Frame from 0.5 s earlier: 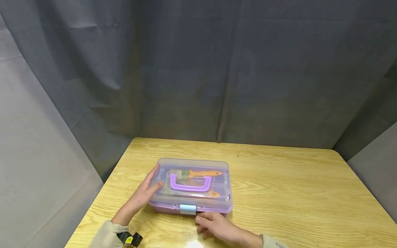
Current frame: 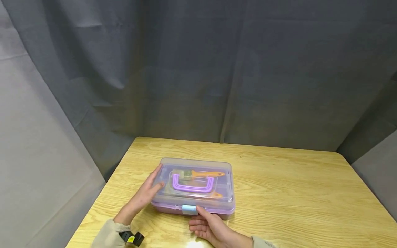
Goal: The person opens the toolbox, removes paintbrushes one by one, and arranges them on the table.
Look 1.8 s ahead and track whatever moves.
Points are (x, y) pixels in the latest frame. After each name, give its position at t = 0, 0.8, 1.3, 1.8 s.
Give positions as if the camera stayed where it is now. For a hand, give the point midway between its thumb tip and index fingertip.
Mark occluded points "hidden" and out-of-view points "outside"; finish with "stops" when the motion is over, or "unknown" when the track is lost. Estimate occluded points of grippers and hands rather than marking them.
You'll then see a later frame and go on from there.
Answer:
right hand: (199, 210) (200, 212) (200, 221) (203, 221)

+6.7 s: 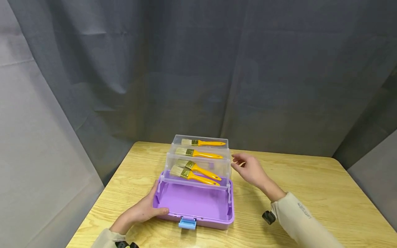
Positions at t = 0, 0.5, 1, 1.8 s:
right hand: (236, 160) (219, 176) (218, 175) (215, 167)

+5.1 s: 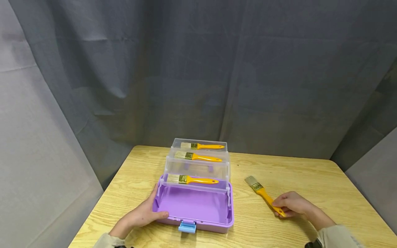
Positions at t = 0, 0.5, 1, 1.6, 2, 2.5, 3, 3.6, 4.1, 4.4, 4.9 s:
yellow-handled paintbrush: (192, 180) (192, 180) (192, 180) (192, 180) (192, 180) (192, 180) (190, 179) (187, 173) (187, 174) (192, 173) (219, 173)
right hand: (276, 203) (268, 204) (267, 204) (263, 184) (238, 173) (219, 180) (216, 178) (206, 169) (202, 171) (207, 170) (236, 171)

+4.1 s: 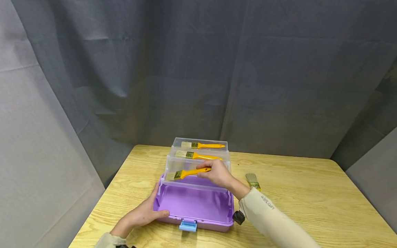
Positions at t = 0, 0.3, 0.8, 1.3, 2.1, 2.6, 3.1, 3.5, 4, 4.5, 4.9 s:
yellow-handled paintbrush: (188, 173) (192, 172) (220, 172) (249, 176) (272, 181) (290, 183) (293, 190) (286, 195) (278, 197) stops
right hand: (203, 170) (208, 169) (237, 170) (265, 174) (288, 180) (304, 184) (305, 194) (294, 204) (282, 206) (283, 206) (276, 193)

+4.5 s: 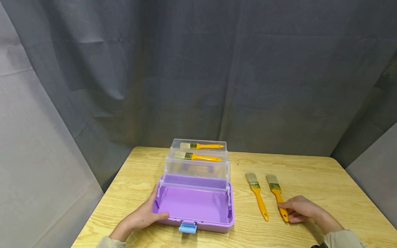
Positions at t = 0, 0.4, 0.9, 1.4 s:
right hand: (284, 206) (276, 193) (236, 160) unknown

